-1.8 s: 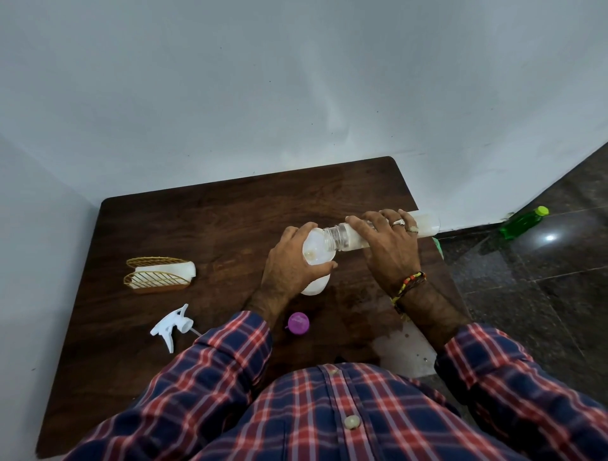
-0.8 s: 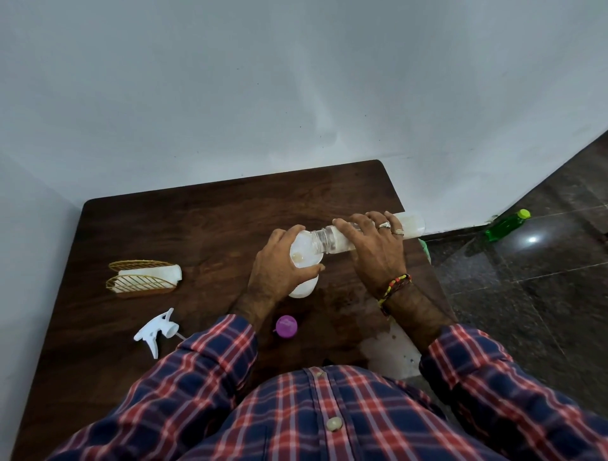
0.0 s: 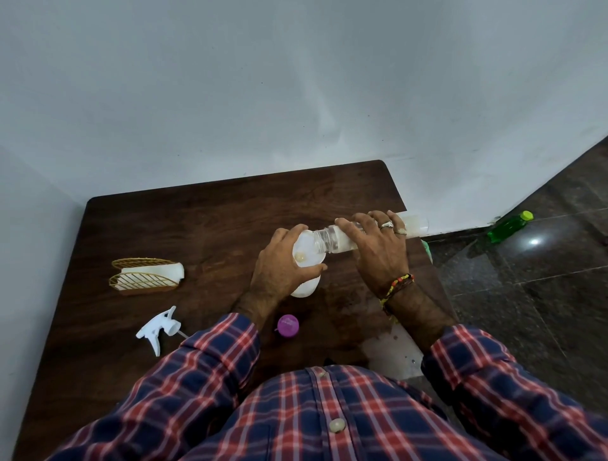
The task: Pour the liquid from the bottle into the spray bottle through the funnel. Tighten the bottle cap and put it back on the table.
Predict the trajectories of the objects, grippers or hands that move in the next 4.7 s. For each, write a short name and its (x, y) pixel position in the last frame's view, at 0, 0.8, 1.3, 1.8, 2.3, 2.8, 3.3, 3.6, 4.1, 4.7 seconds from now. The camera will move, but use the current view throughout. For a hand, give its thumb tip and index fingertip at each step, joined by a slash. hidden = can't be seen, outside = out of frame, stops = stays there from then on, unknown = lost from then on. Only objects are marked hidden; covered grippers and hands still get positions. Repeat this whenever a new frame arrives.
clear plastic bottle: (372, 232) (372, 232) (373, 231) (366, 241) (359, 258) (367, 268) (366, 284) (385, 290) (402, 304) (403, 285)
purple bottle cap: (288, 326) (288, 326) (288, 326) (288, 326) (288, 326) (288, 326) (295, 330) (343, 319) (405, 245) (398, 239)
left hand: (324, 264)/(302, 226) (325, 265)/(303, 225) (325, 265)/(303, 226) (324, 266)/(302, 225) (332, 268)/(300, 214) (260, 277)/(261, 274) (302, 339)/(299, 313) (356, 331)/(347, 298) (399, 253)/(386, 221) (390, 244)/(380, 225)
right hand: (359, 244)/(344, 221) (360, 245)/(345, 220) (359, 244)/(344, 220) (353, 252)/(346, 222) (341, 256)/(362, 233) (352, 264)/(372, 247) (349, 282)/(370, 261) (366, 291)/(392, 269) (373, 297)/(398, 274) (374, 275)/(397, 248)

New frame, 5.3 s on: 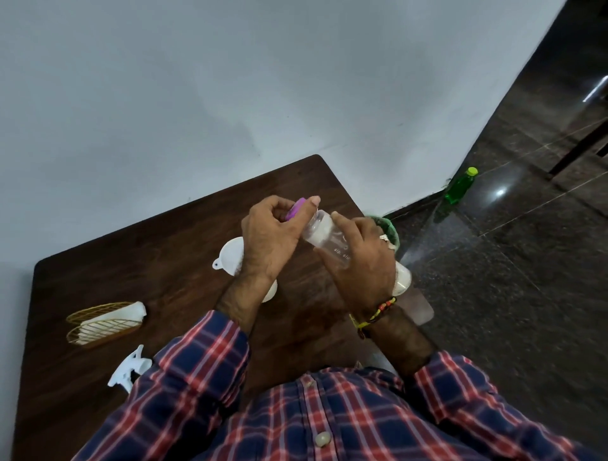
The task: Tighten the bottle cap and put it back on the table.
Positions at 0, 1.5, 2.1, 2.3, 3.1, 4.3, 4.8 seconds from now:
clear plastic bottle: (349, 255) (335, 260) (325, 252) (323, 250) (159, 249) (78, 234) (81, 236)
purple bottle cap: (297, 210) (300, 203) (288, 197) (286, 193) (55, 194) (42, 212) (45, 213)
left hand: (315, 195)/(301, 206) (287, 199)/(282, 188) (294, 194)/(268, 175) (299, 193)/(265, 169) (83, 267)/(82, 263) (104, 384)/(79, 371) (99, 385)/(73, 372)
right hand: (320, 246)/(338, 213) (309, 240)/(317, 223) (301, 235)/(309, 215) (296, 232)/(306, 210) (100, 239)/(134, 213) (54, 237)/(72, 217) (77, 255)/(103, 229)

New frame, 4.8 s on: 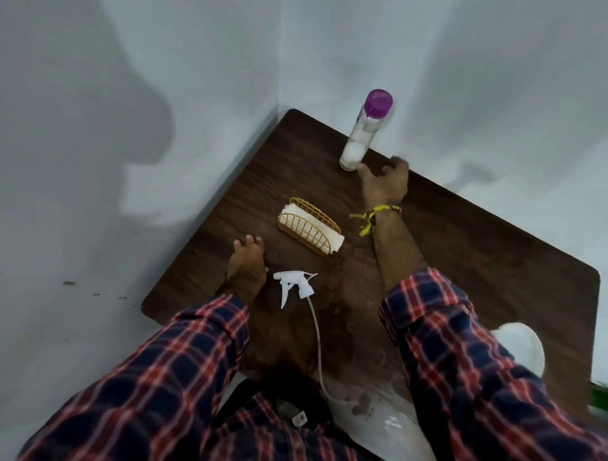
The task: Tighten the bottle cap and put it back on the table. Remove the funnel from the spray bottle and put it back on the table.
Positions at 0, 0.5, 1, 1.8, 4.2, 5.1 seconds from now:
white funnel: (520, 348) (520, 348) (520, 348) (559, 357) (397, 191) (397, 191)
left hand: (264, 267)/(255, 234) (293, 294)/(290, 275) (356, 342)/(361, 323) (490, 365)/(480, 335) (350, 317)/(365, 271) (262, 315)/(255, 290)
right hand: (358, 164)/(391, 160) (354, 308)/(352, 308) (480, 385)/(538, 380) (550, 383)/(553, 378) (404, 203)/(400, 209) (298, 310)/(310, 265)

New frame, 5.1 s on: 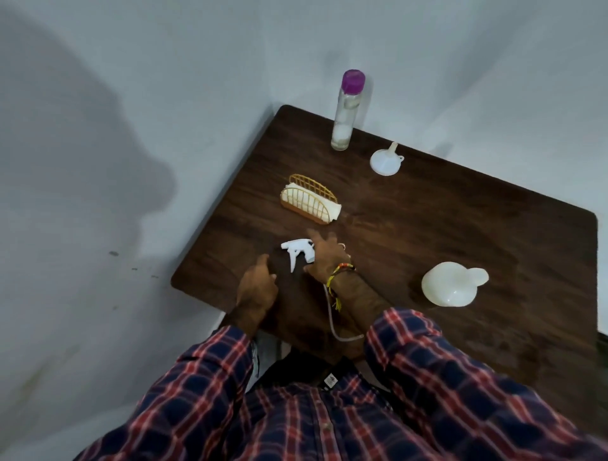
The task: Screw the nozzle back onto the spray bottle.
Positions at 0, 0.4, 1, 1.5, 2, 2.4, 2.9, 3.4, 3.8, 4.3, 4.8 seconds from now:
white spray nozzle with tube: (299, 250) (304, 236) outside outside outside (541, 248) (480, 266) (483, 261) (487, 265) (486, 268) (494, 271)
left hand: (274, 276)/(266, 257) (274, 275)/(269, 254) (444, 240)/(446, 234) (498, 258)/(504, 250) (489, 280)/(484, 255) (479, 291)/(479, 260) (468, 293)/(459, 274) (473, 295)/(464, 273) (470, 291)/(465, 272) (474, 290)/(465, 272) (476, 292)/(470, 276)
right hand: (305, 270)/(311, 231) (311, 252)/(314, 224) (589, 195)/outside outside outside (533, 267)/(563, 241) (476, 279)/(485, 265) (472, 278)/(482, 275) (474, 276)/(486, 277) (471, 282)/(487, 277) (471, 275)/(492, 270)

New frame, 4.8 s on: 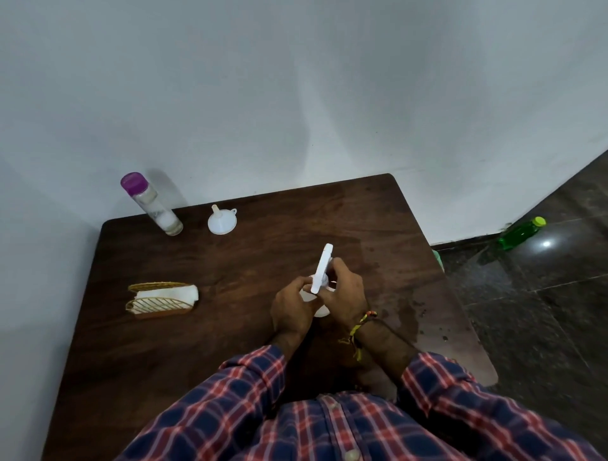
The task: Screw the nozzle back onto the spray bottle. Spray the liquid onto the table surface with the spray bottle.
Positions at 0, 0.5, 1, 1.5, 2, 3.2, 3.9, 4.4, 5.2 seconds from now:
white spray nozzle with tube: (322, 269) (319, 274) (321, 276) (322, 274) (329, 278) (270, 302) (324, 276) (354, 274) (341, 272)
white spray bottle: (316, 300) (316, 301) (317, 299) (318, 303) (324, 305) (327, 362) (371, 341) (390, 346) (379, 346)
left hand: (324, 292)/(315, 281) (332, 297)/(315, 285) (336, 299)/(325, 281) (334, 307)/(325, 287) (338, 321)/(324, 281) (239, 386)/(214, 338) (262, 355)/(243, 320) (286, 354)/(262, 311) (285, 356)/(267, 312)
right hand: (307, 284)/(322, 268) (309, 288)/(318, 284) (311, 285)/(322, 279) (316, 281)/(323, 273) (306, 294)/(324, 257) (256, 308)/(263, 302) (307, 286)/(319, 278) (336, 280)/(345, 275) (322, 280)/(337, 275)

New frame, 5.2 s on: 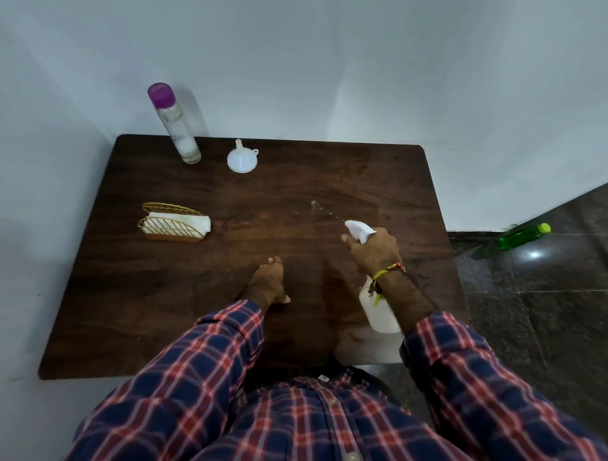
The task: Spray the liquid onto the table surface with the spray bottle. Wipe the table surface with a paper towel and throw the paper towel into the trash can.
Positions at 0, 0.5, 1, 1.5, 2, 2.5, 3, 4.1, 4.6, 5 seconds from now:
white spray nozzle with tube: (360, 230) (329, 271) (324, 267) (341, 267) (367, 213) (378, 112) (364, 115) stops
white spray bottle: (379, 306) (390, 327) (385, 317) (408, 304) (410, 266) (365, 157) (355, 151) stops
left hand: (288, 299)/(275, 256) (275, 287)/(273, 254) (272, 278)/(270, 253) (286, 256)/(284, 248) (304, 244)/(281, 208) (302, 246)/(279, 209) (299, 250)/(275, 210) (305, 249)/(280, 208) (254, 265)/(249, 255) (203, 299)/(159, 263)
right hand: (340, 234)/(354, 233) (312, 280)/(324, 271) (311, 273)/(317, 266) (326, 279)/(329, 265) (351, 219)/(357, 219) (359, 121)/(364, 124) (349, 129)/(363, 125) (377, 185)/(384, 170) (315, 247)/(315, 247) (226, 230)/(230, 232)

